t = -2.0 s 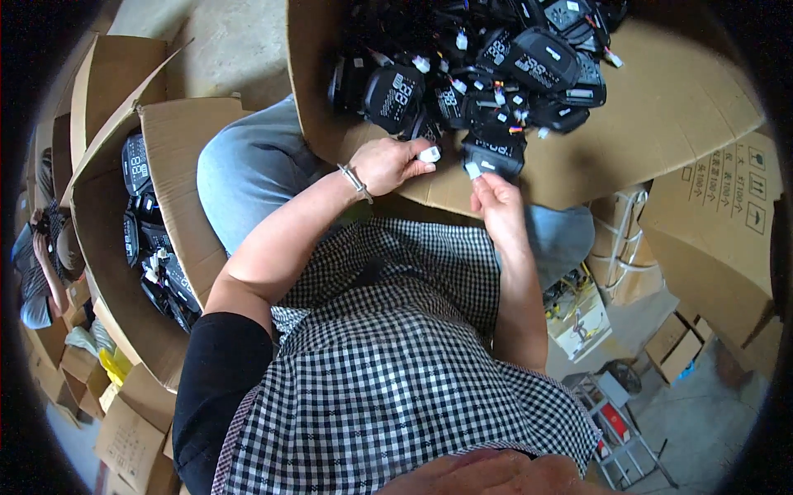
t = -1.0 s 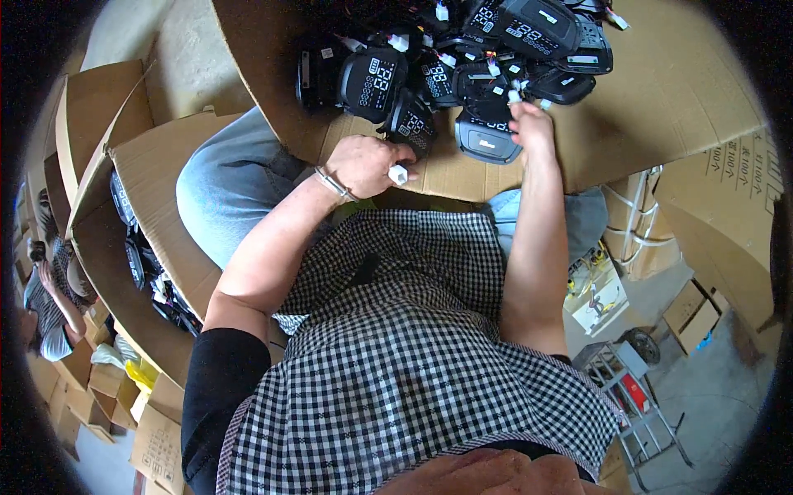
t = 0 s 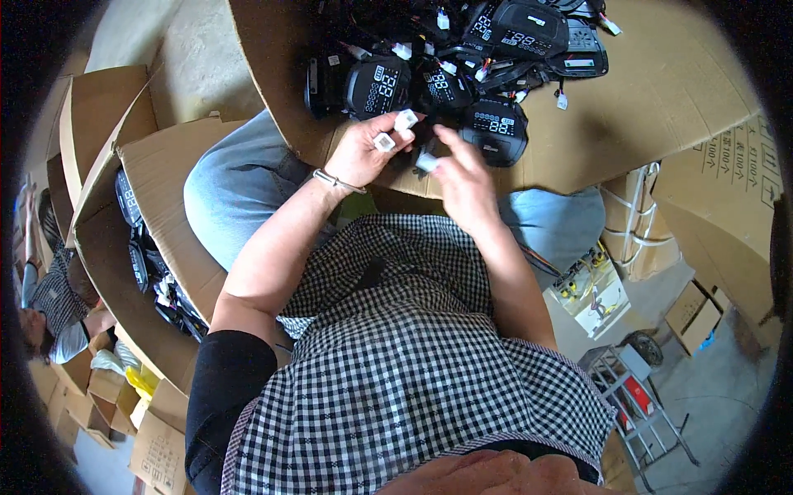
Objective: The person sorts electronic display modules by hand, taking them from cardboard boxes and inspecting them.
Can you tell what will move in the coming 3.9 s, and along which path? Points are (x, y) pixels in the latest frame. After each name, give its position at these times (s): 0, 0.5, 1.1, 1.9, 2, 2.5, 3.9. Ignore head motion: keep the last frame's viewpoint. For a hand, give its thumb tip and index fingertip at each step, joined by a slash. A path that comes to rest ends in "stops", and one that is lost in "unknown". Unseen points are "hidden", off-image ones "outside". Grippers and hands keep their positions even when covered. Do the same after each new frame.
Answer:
test cable with white plug: (426, 162) (421, 167) (428, 54) (506, 107) (460, 133) (466, 140) (580, 90)
black display module: (416, 125) (420, 129) (403, 125) hidden hidden hidden (435, 174)
black display module: (377, 88) (377, 88) (377, 88) (378, 106) (380, 104) (380, 104) (399, 93)
black display module: hidden hidden hidden hidden hidden (503, 83) (538, 81)
left hand: (411, 137)/(421, 124) (406, 176)/(415, 158) (385, 179)/(411, 168) (429, 148)/(440, 128) (433, 149)/(446, 122) (427, 151)/(437, 136) (434, 162)/(441, 156)
right hand: (438, 165)/(440, 161) (431, 173)/(434, 175) (434, 64)/(434, 65) (509, 118)/(513, 111) (478, 138)/(479, 132) (478, 151)/(477, 146) (570, 104)/(571, 103)

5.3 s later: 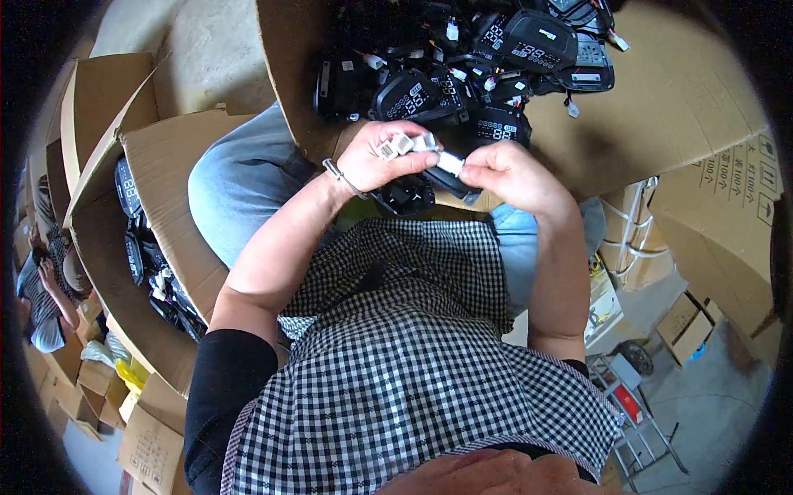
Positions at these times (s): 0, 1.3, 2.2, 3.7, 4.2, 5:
test cable with white plug: (451, 163) hidden (466, 187) (460, 190) (488, 119) (475, 159)
black display module: (404, 196) (437, 193) hidden (439, 173) (87, 205) hidden
black display module: hidden (542, 80) (500, 138) (481, 156) hidden hidden
black display module: hidden hidden hidden hidden (501, 83) (434, 170)
left hand: (431, 164)/(432, 148) (434, 200)/(434, 179) (437, 190)/(443, 177) (417, 185)/(438, 167) (83, 240)/(76, 238) (355, 93)/(378, 88)
right hand: (460, 176)/(461, 183) (564, 106)/(572, 102) (475, 194)/(479, 187) (475, 208)/(473, 203) (491, 126)/(496, 128) (481, 165)/(475, 167)

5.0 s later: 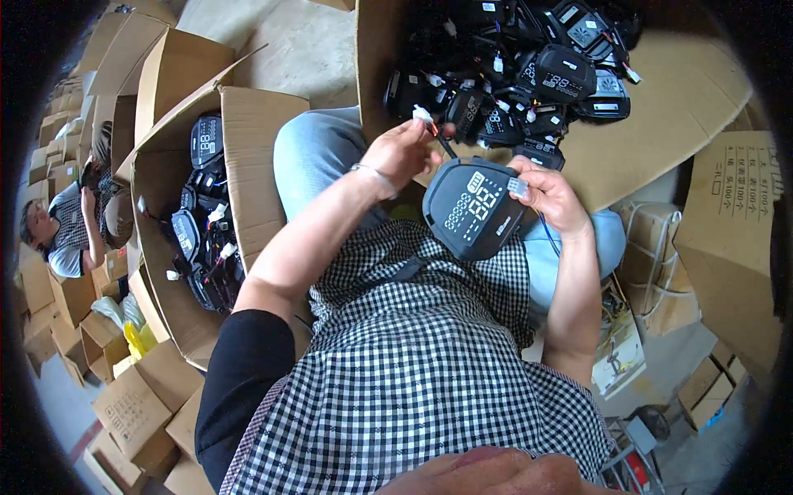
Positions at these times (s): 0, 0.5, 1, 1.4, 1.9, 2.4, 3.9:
test cable with white plug: (517, 187) (492, 150) (462, 180) (451, 191) (536, 102) (470, 209) (444, 80)
black display module: (473, 208) (465, 147) (460, 152) (453, 156) (464, 160) (473, 153) (485, 198)
black display module: (564, 74) (564, 74) (564, 74) (564, 74) (564, 74) (525, 129) hidden
black display module: hidden hidden hidden hidden (479, 111) (479, 111) (454, 115)
left hand: (415, 116)/(435, 116) (461, 160)/(467, 154) (449, 180)/(451, 176) (446, 190)/(445, 182) (454, 182)/(460, 172) (467, 198)/(494, 181) (473, 227)/(480, 227)
right hand: (522, 192)/(516, 195) (499, 159)/(499, 160) (473, 190)/(474, 189) (457, 195)/(463, 200) (534, 109)/(536, 109) (491, 213)/(493, 212) (461, 86)/(462, 83)

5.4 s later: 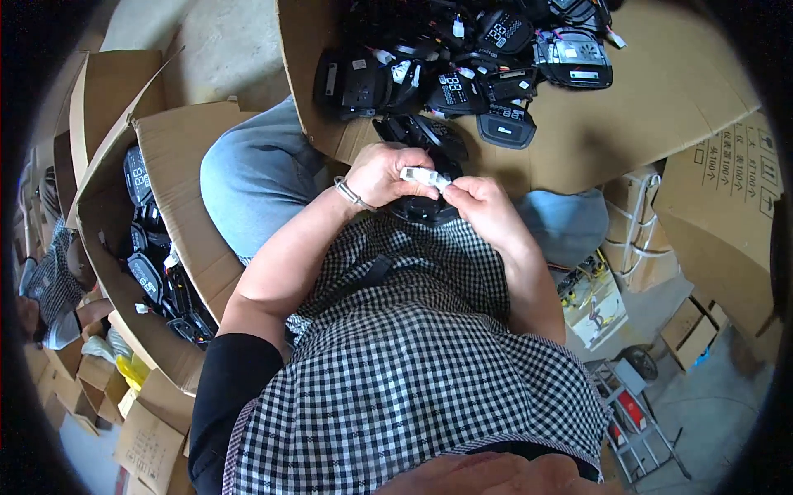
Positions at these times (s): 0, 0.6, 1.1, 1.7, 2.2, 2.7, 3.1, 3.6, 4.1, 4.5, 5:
test cable with white plug: (440, 182) (421, 213) (438, 44) (441, 109) (475, 107) (484, 131) (493, 157) (505, 200) (459, 193) (425, 211) (520, 114)
black display module: (425, 198) (438, 179) (445, 178) (440, 161) (430, 162) (410, 192) (389, 125) (394, 124) (395, 124) (391, 128) (386, 123)
black display module: (399, 131) (415, 141) (425, 127) (403, 120) (381, 113) hidden hidden hidden hidden hidden hidden
black display module: hidden hidden hidden hidden hidden (450, 142) (470, 117) (448, 144) (453, 145) (454, 151) (465, 152)
left hand: (434, 197)/(426, 175) (411, 225)/(405, 204) (433, 201)/(430, 184) (429, 166)/(427, 147) (436, 165)/(420, 149) (431, 173)/(418, 155) (433, 176)/(430, 161) (433, 199)/(434, 179) (431, 190)/(434, 180) (409, 207)/(417, 198) (421, 178)/(424, 163)
right hand: (450, 186)/(450, 192) (432, 211)/(437, 219) (438, 46)/(432, 49) (452, 110)/(457, 105) (474, 109)/(465, 111) (450, 128)/(453, 127) (463, 175)/(461, 171) (501, 209)/(483, 203) (459, 203)/(452, 217) (428, 214)/(429, 230) (521, 126)/(518, 133)

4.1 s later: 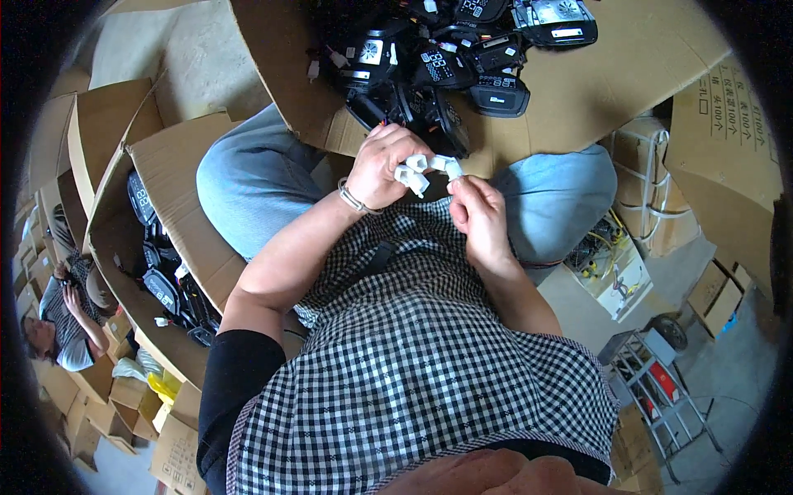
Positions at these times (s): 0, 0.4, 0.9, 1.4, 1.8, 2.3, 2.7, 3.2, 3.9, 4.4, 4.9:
test cable with white plug: (454, 170) (424, 192) (511, 83) (516, 87) (456, 175) (444, 95) (420, 90) (402, 111) (428, 84) (364, 105) (399, 77)
black display module: (378, 109) (377, 114) (368, 109) (405, 156) (392, 123) (382, 154) (378, 164) (370, 155) (64, 210) (174, 237) hidden
black display module: (499, 94) (499, 94) (499, 94) (493, 110) (408, 191) (411, 170) (411, 171) (415, 170) (114, 183) (157, 184) (136, 192)
black display module: hidden hidden hidden hidden hidden hidden hidden hidden hidden (365, 73) (385, 69)
left hand: (424, 170)/(425, 160) (407, 191)/(414, 180) (412, 160)/(411, 144) (417, 139)/(402, 126) (383, 97)/(381, 95) (389, 103)/(392, 93) (399, 108)/(402, 98) (394, 116)/(396, 105) (70, 284)/(77, 259) (170, 219)/(154, 223) (219, 168)/(187, 129)
right hand: (454, 180)/(449, 195) (426, 196)/(430, 211) (513, 95)/(512, 102) (513, 98)/(515, 98) (459, 183)/(463, 180) (449, 106)/(450, 112) (427, 94)/(433, 98) (406, 114)/(414, 126) (433, 89)/(430, 96) (375, 104)/(373, 91) (413, 82)/(409, 74)

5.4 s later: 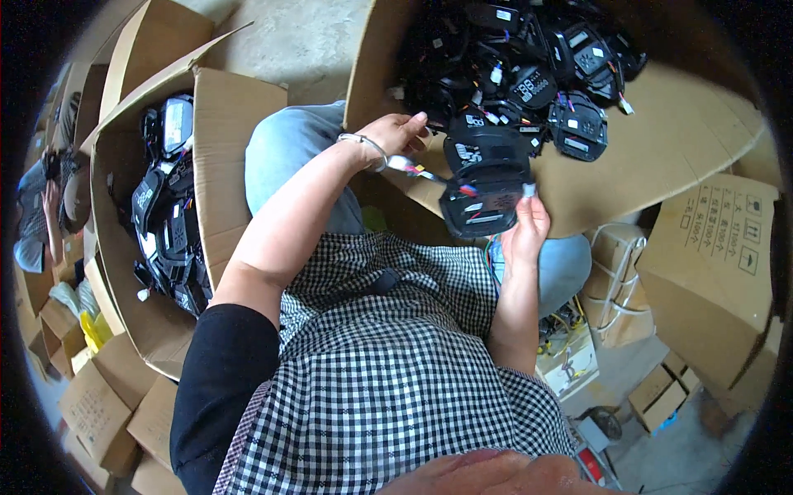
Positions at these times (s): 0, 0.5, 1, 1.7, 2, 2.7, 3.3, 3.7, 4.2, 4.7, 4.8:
test cable with white plug: (528, 191) (530, 193) (531, 194) (449, 219) (492, 178) (480, 181) (469, 199) (457, 202) (478, 123) (450, 213) (457, 215)
black display module: (486, 151) (480, 165) (473, 192) (453, 182) (452, 183) (443, 134) (429, 152) (424, 150) (427, 145) (433, 142) (429, 139)
black display module: (483, 203) (540, 183) (517, 163) (517, 163) (517, 163) (494, 167) (469, 171) (463, 172) (463, 178) (461, 152) (460, 150)
black display module: hidden hidden (481, 130) (481, 130) (481, 130) (481, 130) (481, 130) (481, 130) (471, 137) (492, 160) (490, 161)
left hand: (427, 116)/(428, 139) (438, 133)/(442, 159) (462, 177)/(464, 180) (439, 215)/(441, 216) (437, 227)/(428, 218) (459, 192)/(479, 170) (457, 200)/(460, 199) (450, 213)/(446, 203) (445, 212)/(449, 203) (452, 200)/(481, 188) (452, 199)/(475, 191)
right hand: (522, 196)/(514, 190) (535, 194)/(530, 179) (525, 194)/(520, 192) (458, 226)/(457, 227) (497, 184)/(495, 187) (467, 193)/(465, 187) (487, 215)/(484, 200) (478, 201)/(476, 199) (486, 129)/(486, 129) (465, 219)/(467, 216) (469, 221)/(471, 217)

